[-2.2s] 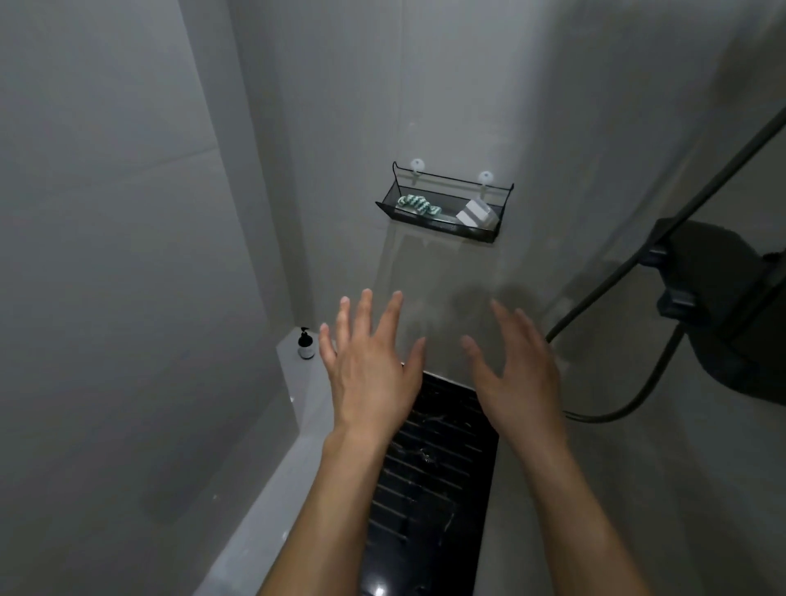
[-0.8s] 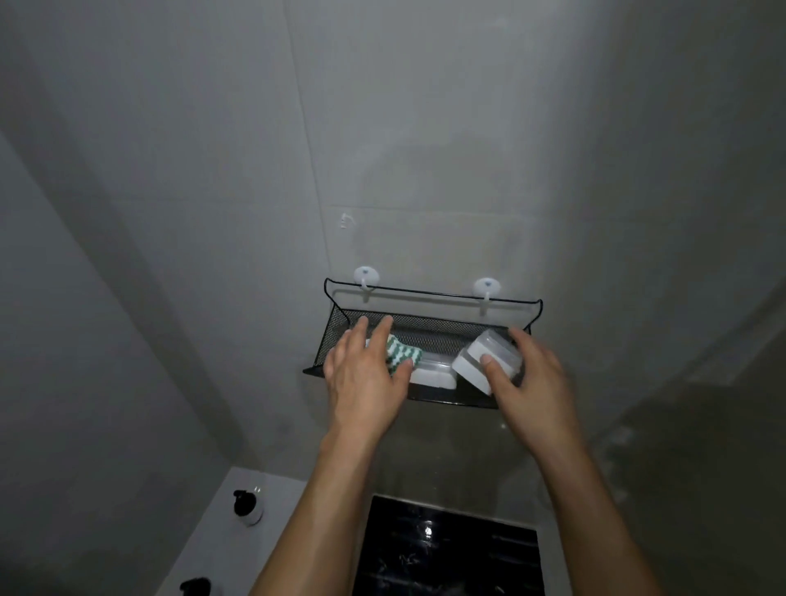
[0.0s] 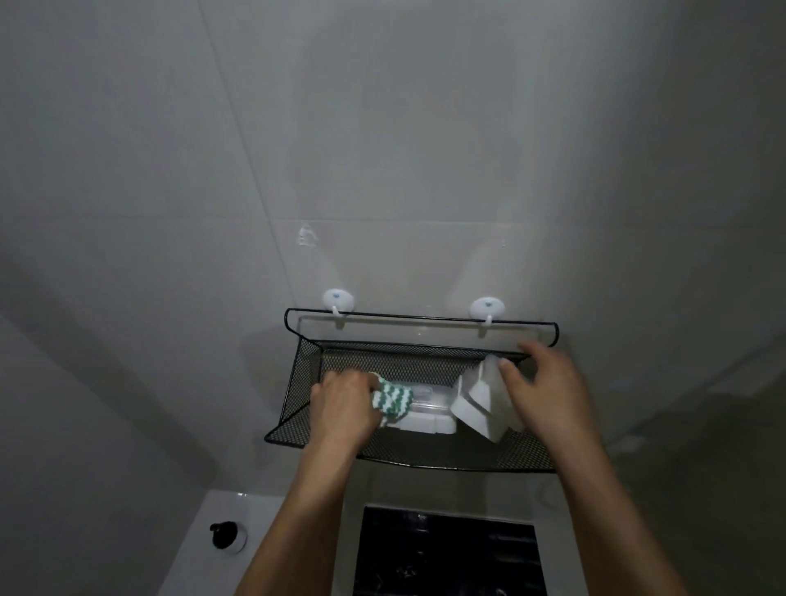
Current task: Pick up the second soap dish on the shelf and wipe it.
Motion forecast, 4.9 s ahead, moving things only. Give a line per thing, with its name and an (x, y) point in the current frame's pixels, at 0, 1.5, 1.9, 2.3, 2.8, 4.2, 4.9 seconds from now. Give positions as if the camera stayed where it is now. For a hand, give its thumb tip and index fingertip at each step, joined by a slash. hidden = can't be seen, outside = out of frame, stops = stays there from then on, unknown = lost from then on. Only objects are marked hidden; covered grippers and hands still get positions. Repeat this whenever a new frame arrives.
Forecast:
green and white striped cloth: (388, 398) (418, 348) (397, 322) (365, 282) (386, 295) (358, 325) (353, 306)
white soap dish with clear hinged lid: (491, 387) (466, 339) (427, 325) (387, 338) (405, 326) (414, 289) (409, 330)
left hand: (380, 405)/(378, 382) (418, 359)/(421, 328) (390, 347)/(398, 318) (353, 293)/(361, 275) (381, 324)/(391, 303) (374, 310)/(362, 297) (363, 313)/(367, 293)
right hand: (504, 361)/(519, 348) (476, 359)/(474, 346) (439, 337)/(437, 325) (404, 349)/(401, 320) (413, 337)/(409, 312) (417, 313)/(426, 296) (428, 326)/(430, 316)

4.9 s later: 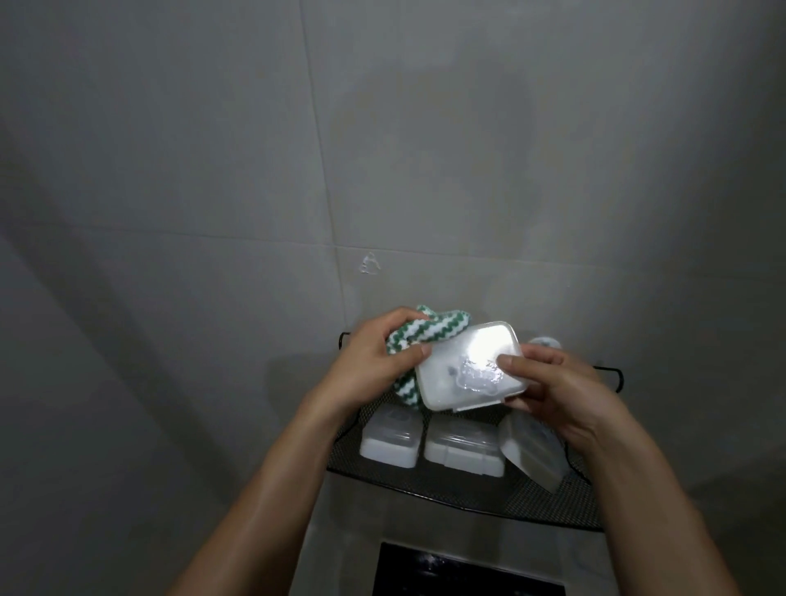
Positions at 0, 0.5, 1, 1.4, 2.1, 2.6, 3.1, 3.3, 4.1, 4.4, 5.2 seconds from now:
green and white striped cloth: (420, 338) (441, 360) (431, 328) (425, 334) (470, 347) (466, 345) (439, 349) (438, 349) (454, 328) (469, 316) (415, 360)
white soap dish with clear hinged lid: (470, 366) (495, 334) (490, 324) (484, 343) (515, 325) (510, 315) (503, 344) (498, 359) (498, 335) (501, 332) (474, 351)
left hand: (429, 346)/(433, 325) (438, 362)/(433, 336) (431, 320)/(428, 291) (435, 324)/(427, 297) (466, 354)/(467, 324) (465, 349)/(458, 316) (451, 348)/(451, 311) (448, 353)/(455, 318) (449, 356)/(448, 313) (499, 379)/(467, 313) (441, 348)/(438, 322)
right hand: (497, 364)/(494, 354) (516, 338)/(525, 341) (510, 339)/(515, 337) (508, 351)/(504, 336) (526, 356)/(541, 315) (508, 341)/(544, 303) (536, 339)/(528, 336) (535, 353)/(525, 346) (519, 329)/(533, 343) (521, 310)/(503, 315) (487, 362)/(487, 332)

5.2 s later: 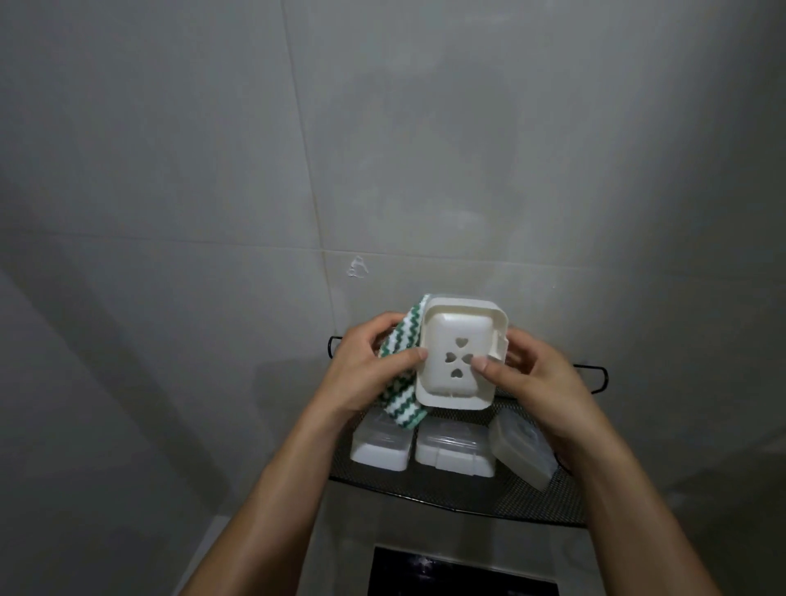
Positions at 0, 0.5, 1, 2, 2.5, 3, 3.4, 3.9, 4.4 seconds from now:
green and white striped cloth: (404, 362) (425, 311) (473, 307) (484, 314) (451, 294) (479, 299) (483, 300) (449, 282) (464, 280)
white soap dish with clear hinged lid: (462, 353) (455, 354) (469, 356) (477, 351) (472, 330) (479, 333) (481, 329) (486, 307) (495, 310)
left hand: (429, 351)/(425, 324) (427, 332)/(423, 301) (465, 343)/(483, 304) (480, 339)/(497, 336) (429, 320)/(447, 275) (439, 325)/(490, 292) (455, 319)/(491, 280) (416, 308)/(443, 264) (434, 310)/(467, 260)
right hand: (474, 364)/(475, 334) (473, 366)/(469, 340) (478, 358)/(473, 331) (501, 372)/(485, 325) (494, 365)/(500, 306) (506, 316)/(494, 319) (500, 342)/(494, 303) (519, 341)/(527, 296) (513, 349)/(521, 296)

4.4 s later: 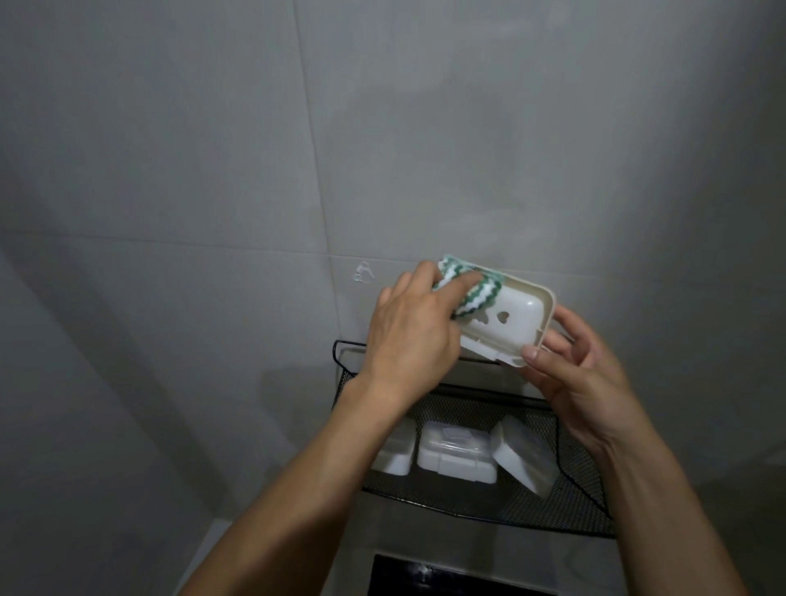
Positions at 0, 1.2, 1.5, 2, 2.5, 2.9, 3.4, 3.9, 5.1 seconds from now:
green and white striped cloth: (468, 286) (494, 292) (478, 288) (470, 318) (498, 371) (485, 298) (496, 353) (510, 317) (425, 444)
white soap dish with clear hinged lid: (499, 316) (494, 335) (494, 325) (514, 308) (515, 311) (506, 318) (515, 311) (504, 318) (497, 355)
left hand: (438, 315)/(471, 266) (469, 325)/(503, 278) (445, 318)/(473, 261) (448, 342)/(468, 298) (468, 368)/(506, 357) (450, 308)/(477, 267) (480, 347)/(495, 321) (502, 333)/(516, 306) (429, 405)/(437, 384)
right hand: (516, 354)/(524, 303) (506, 359)/(516, 321) (506, 354)/(517, 312) (518, 345)/(542, 304) (524, 344)/(543, 304) (518, 346)/(525, 302) (532, 344)/(541, 298) (521, 352)/(523, 301) (506, 382)/(516, 317)

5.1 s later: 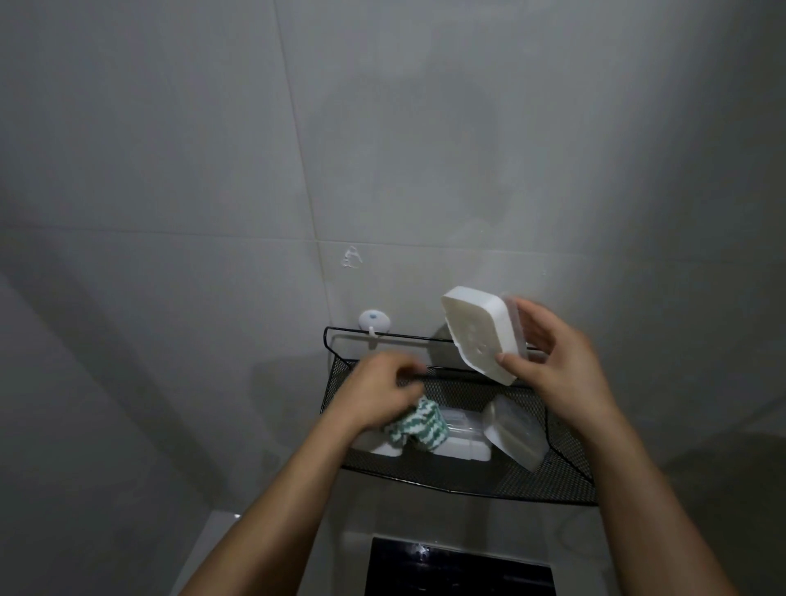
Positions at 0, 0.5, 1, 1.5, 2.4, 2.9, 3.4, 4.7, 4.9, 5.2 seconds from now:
green and white striped cloth: (418, 424) (406, 419) (406, 419) (406, 419) (423, 420) (407, 311) (434, 304) (439, 324) (456, 341) (430, 331)
white soap dish with clear hinged lid: (485, 334) (453, 333) (451, 329) (447, 323) (483, 341) (464, 334) (471, 320) (484, 316) (484, 315) (480, 311)
left hand: (420, 386)/(428, 366) (452, 335)/(424, 289) (417, 321)/(414, 280) (401, 314)/(404, 293) (411, 416)/(418, 402) (397, 312)/(393, 305) (446, 332)/(445, 320) (493, 372)/(500, 341) (471, 355)/(483, 334) (501, 371)/(503, 346)
right hand: (495, 361)/(504, 296) (463, 371)/(466, 297) (489, 378)/(489, 321) (485, 380)/(489, 308) (522, 367)/(507, 345) (501, 361)/(488, 339) (494, 352)/(486, 328) (511, 338)/(494, 322) (515, 338)/(496, 323) (508, 330)/(494, 319)

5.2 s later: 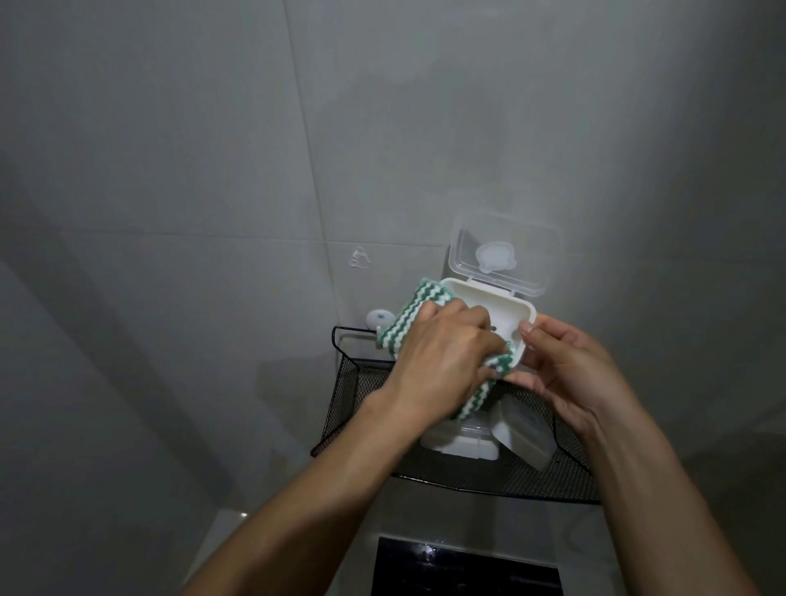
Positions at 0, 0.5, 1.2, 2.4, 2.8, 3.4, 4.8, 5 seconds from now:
green and white striped cloth: (440, 329) (460, 361) (450, 370) (438, 330) (435, 288) (491, 331) (407, 422) (407, 422)
white soap dish with clear hinged lid: (488, 310) (495, 318) (487, 326) (474, 328) (469, 329) (471, 323) (468, 357) (470, 358)
left hand: (509, 369)/(511, 345) (476, 363)/(484, 340) (465, 373)/(470, 348) (446, 331)/(437, 307) (420, 308)/(418, 290) (476, 338)/(500, 315) (436, 311)/(423, 310) (407, 314)/(399, 328)
right hand: (516, 329)/(502, 318) (518, 343)/(506, 326) (517, 343)/(501, 331) (505, 349)/(490, 329) (497, 353)/(486, 334) (497, 348)/(488, 330) (494, 348)/(496, 334) (511, 347)/(508, 330)

